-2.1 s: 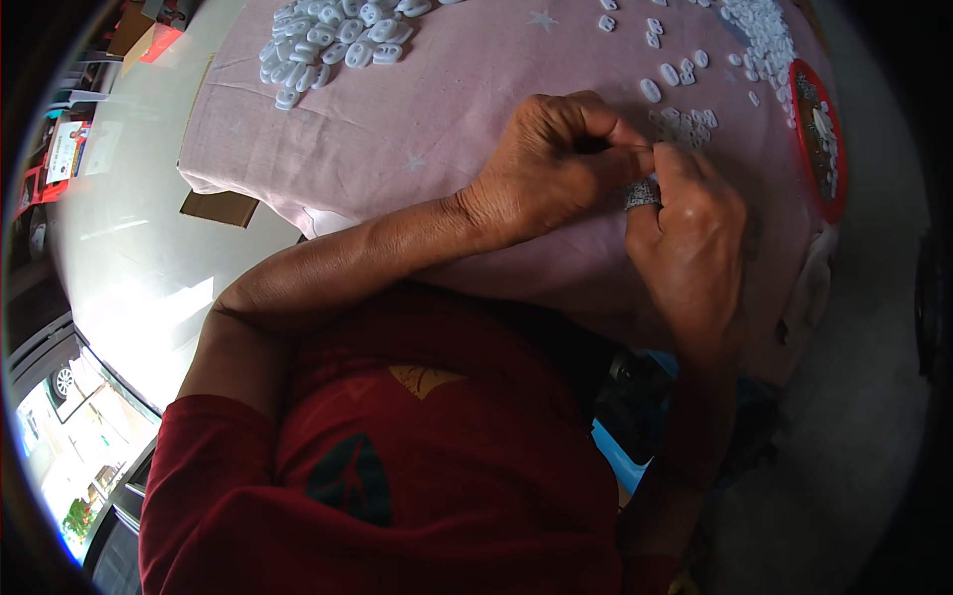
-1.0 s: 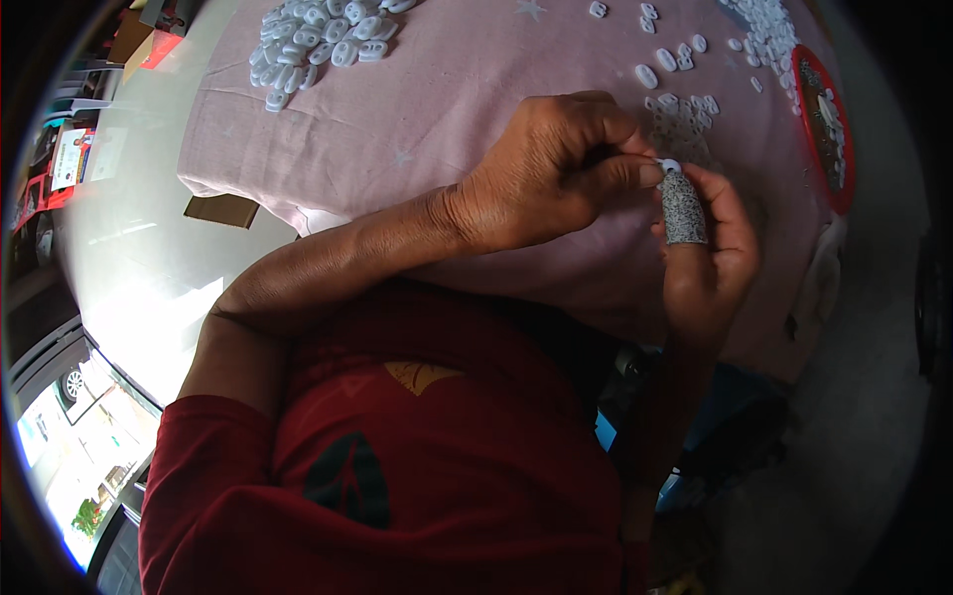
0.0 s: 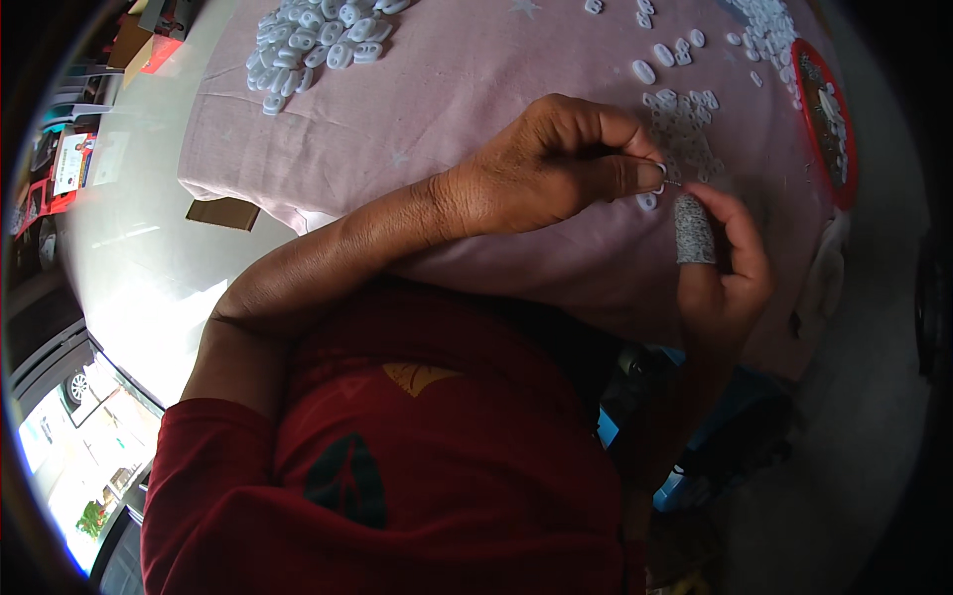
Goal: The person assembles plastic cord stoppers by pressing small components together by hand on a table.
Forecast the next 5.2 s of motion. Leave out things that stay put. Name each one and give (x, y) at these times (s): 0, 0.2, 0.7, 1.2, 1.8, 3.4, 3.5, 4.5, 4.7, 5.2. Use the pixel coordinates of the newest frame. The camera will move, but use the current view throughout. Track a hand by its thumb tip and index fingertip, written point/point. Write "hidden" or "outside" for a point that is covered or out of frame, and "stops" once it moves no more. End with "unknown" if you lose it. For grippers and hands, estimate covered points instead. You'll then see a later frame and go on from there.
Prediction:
white oval cord stopper shell: (646, 201) (646, 201) (646, 201) (654, 205) (692, 253) (655, 209) (654, 208) (648, 209) (640, 191) (636, 211)
small white cord stopper insert: (660, 177) (662, 185) (661, 187) (652, 208) (642, 232) (639, 201) (637, 201) (635, 201) (628, 183) hidden
tiny metal spring: (673, 183) (670, 183) (670, 180) (662, 208) (652, 242) hidden hidden hidden hidden hidden
left hand: (655, 181)/(659, 185) (654, 190)/(663, 193) (654, 183)/(661, 187) (596, 283)/(608, 278) (626, 241)/(628, 244) (625, 201)/(632, 200) (625, 201)/(630, 201) (632, 216)/(626, 217) (629, 200)/(626, 205) (642, 189)/(638, 199)
right hand: (698, 225)/(693, 186) (682, 215)/(687, 185) (695, 212)/(693, 180) (654, 230)/(671, 205) (689, 264)/(693, 246) (666, 250)/(663, 207) (665, 248)/(662, 207) (658, 259)/(655, 210) (652, 241)/(650, 193) (647, 239)/(662, 195)

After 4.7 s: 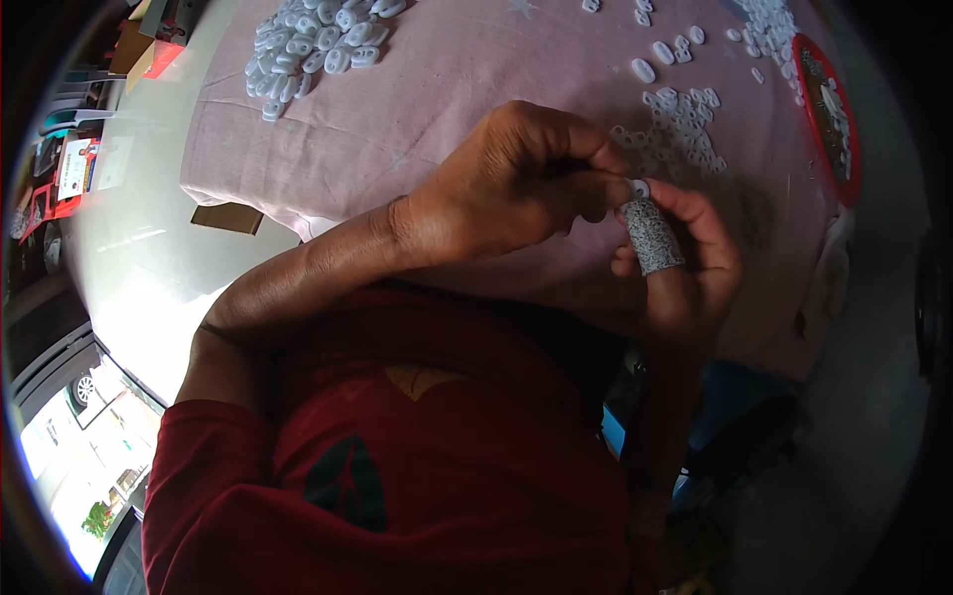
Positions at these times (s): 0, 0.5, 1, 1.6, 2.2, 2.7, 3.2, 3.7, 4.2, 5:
white oval cord stopper shell: (639, 190) (635, 212) (647, 214) (642, 211) (643, 214) (638, 202) (632, 190) (633, 197) outside outside
left hand: (628, 200)/(625, 205) (641, 189)/(638, 199) (642, 196)/(644, 203) (642, 198)/(646, 198) (635, 196)/(639, 202) (621, 200)/(628, 199) (614, 181)/(627, 190) (619, 186)/(628, 198) (449, 49)/(447, 37) (618, 136)/(619, 123)
right hand: (653, 242)/(650, 192) (647, 240)/(662, 194) (631, 229)/(658, 185) (643, 223)/(656, 181) (645, 233)/(664, 216) (633, 226)/(642, 216) (648, 220)/(650, 191) (634, 217)/(641, 168) (665, 206)/(663, 164) (757, 253)/(763, 209)

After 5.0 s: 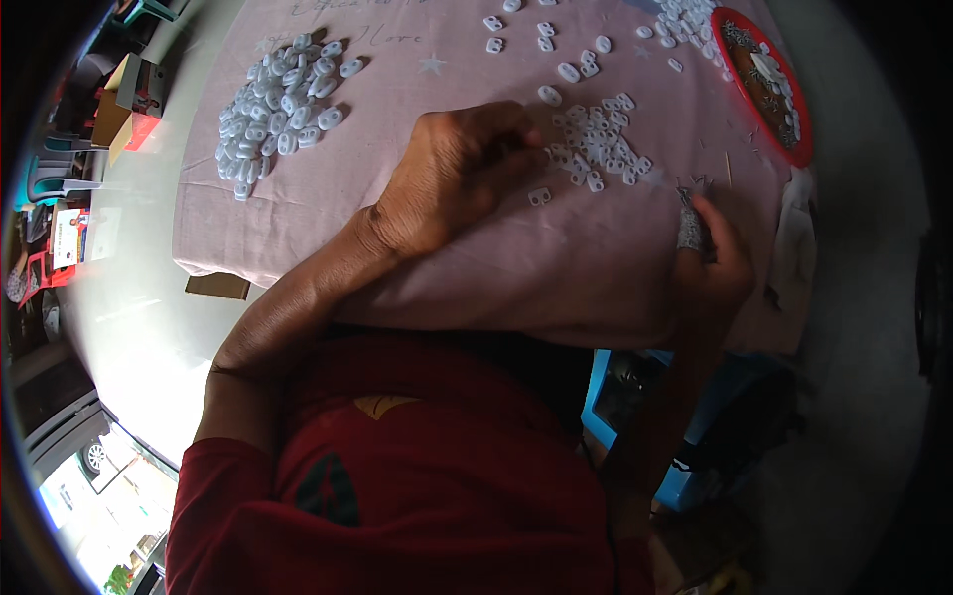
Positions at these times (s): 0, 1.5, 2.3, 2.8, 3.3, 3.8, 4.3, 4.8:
small white cord stopper insert: hidden (557, 181) (570, 203) stops
tiny metal spring: hidden hidden (596, 214) (586, 206) (587, 203) (582, 201) stops
left hand: (535, 166)/(534, 154) (544, 180)/(568, 169) (560, 204)/(580, 191) (558, 200)/(575, 192) (559, 201)/(574, 191) (557, 198)/(571, 190) (555, 204)/(573, 192) (558, 197)/(573, 188)
right hand: (705, 241)/(703, 197) (671, 216)/(666, 190) (616, 237)/(606, 207) (605, 233)/(602, 197) (604, 232)/(602, 195) (593, 234)/(588, 200) (598, 238)/(589, 203) (606, 228)/(601, 195)

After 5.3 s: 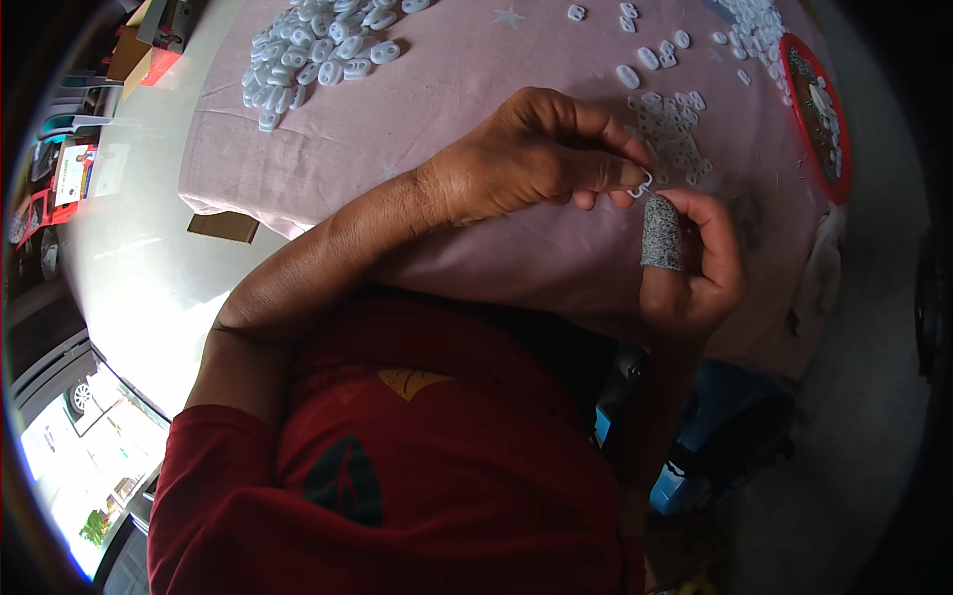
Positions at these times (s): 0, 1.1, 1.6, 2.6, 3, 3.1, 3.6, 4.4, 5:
white oval cord stopper shell: (627, 76) (627, 76) (630, 74) (643, 144) (643, 153) (674, 155) (645, 178) (653, 173) (653, 173)
small white cord stopper insert: (640, 184) (584, 95) (588, 111) (613, 139) (614, 139) (606, 122) (590, 116) hidden hidden
left hand: (631, 177)/(644, 169) (581, 88)/(588, 96) (580, 97)/(587, 105) (606, 126)/(610, 127) (603, 126)/(610, 126) (597, 112)/(604, 116) (587, 97)/(589, 107) (592, 240)/(601, 241) (539, 367)/(542, 361)
right hand: (664, 223)/(663, 198) (640, 191)/(632, 158) (672, 110)/(656, 66) (662, 168)/(648, 131) (668, 180)/(656, 141) (688, 185)/(680, 142) (666, 213)/(660, 166) (734, 261)/(735, 221) (765, 232)/(767, 211)

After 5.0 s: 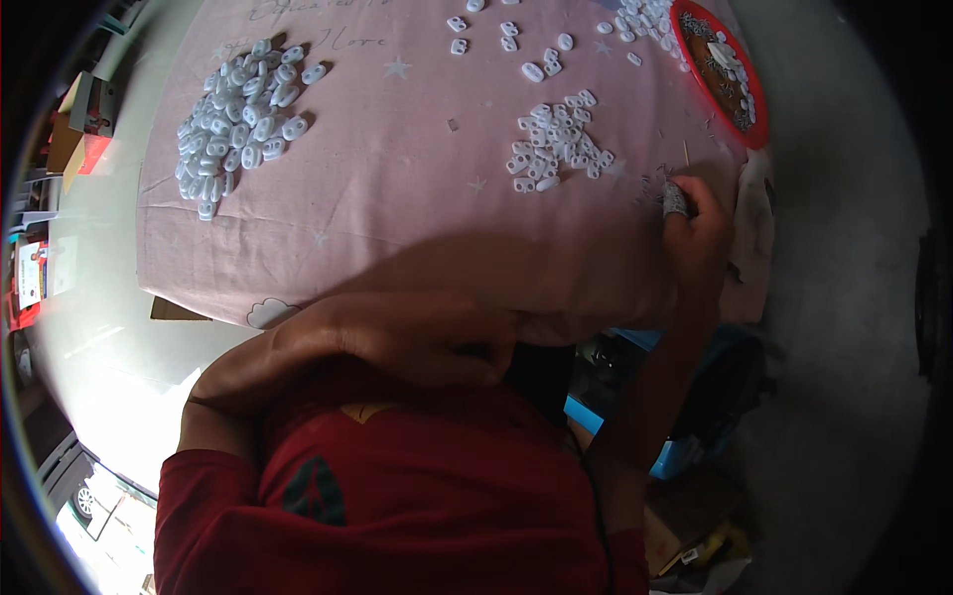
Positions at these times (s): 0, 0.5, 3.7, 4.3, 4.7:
small white cord stopper insert: hidden (502, 308) (548, 220) (551, 228) (542, 225)
left hand: (487, 378)/(490, 372) (511, 300)/(517, 306) (535, 211)/(545, 212) (537, 226)/(547, 223) unknown
right hand: (681, 198)/(678, 178) (663, 222)/(658, 200) (586, 238)/(580, 221) (577, 234)/(575, 221) (571, 236)/(573, 220)

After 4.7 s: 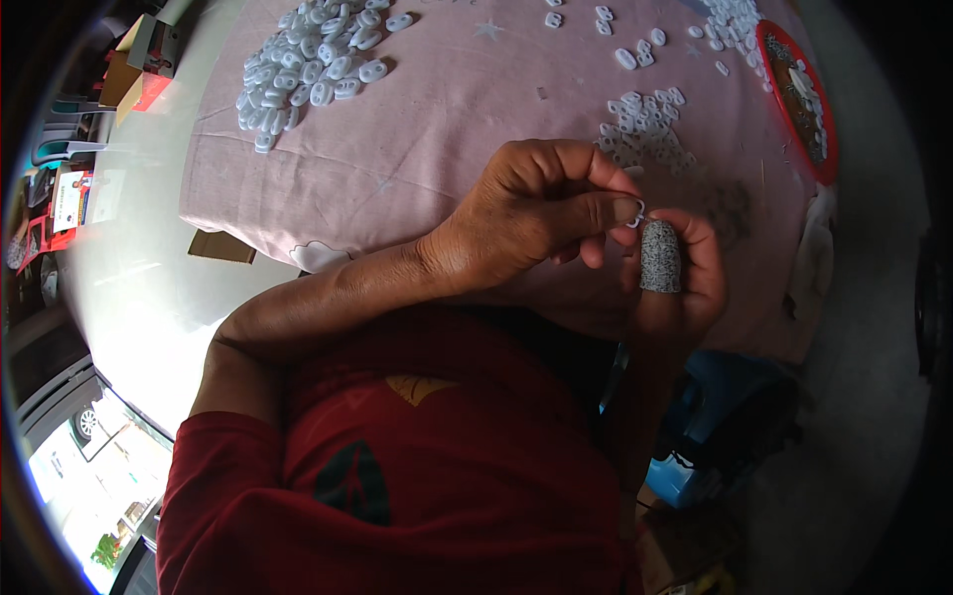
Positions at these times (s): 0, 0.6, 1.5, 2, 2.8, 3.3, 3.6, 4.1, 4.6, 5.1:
white oval cord stopper shell: (633, 171) (633, 171) (633, 171) (633, 171) (633, 171) (633, 171) (634, 172) (631, 200) (625, 199) (622, 199)
small white cord stopper insert: (628, 212) (615, 205) (600, 204) (571, 207) (587, 193) (583, 195) (581, 187) (598, 195) stops
tiny metal spring: (542, 92) (542, 92) (542, 92) (532, 82) (598, 193) (595, 197) (594, 189) (608, 197) (608, 197) hidden
tiny metal spring: (648, 219) (622, 200) (599, 205) (584, 208) hidden hidden hidden hidden hidden hidden
right hand: (651, 231)/(655, 215) (637, 226)/(634, 202) (634, 222)/(629, 203) (574, 96)/(559, 75) (622, 217)/(619, 188) (663, 203)/(653, 165) (657, 205)/(648, 167) (634, 224)/(631, 198) (627, 231)/(628, 196) (637, 224)/(629, 194)

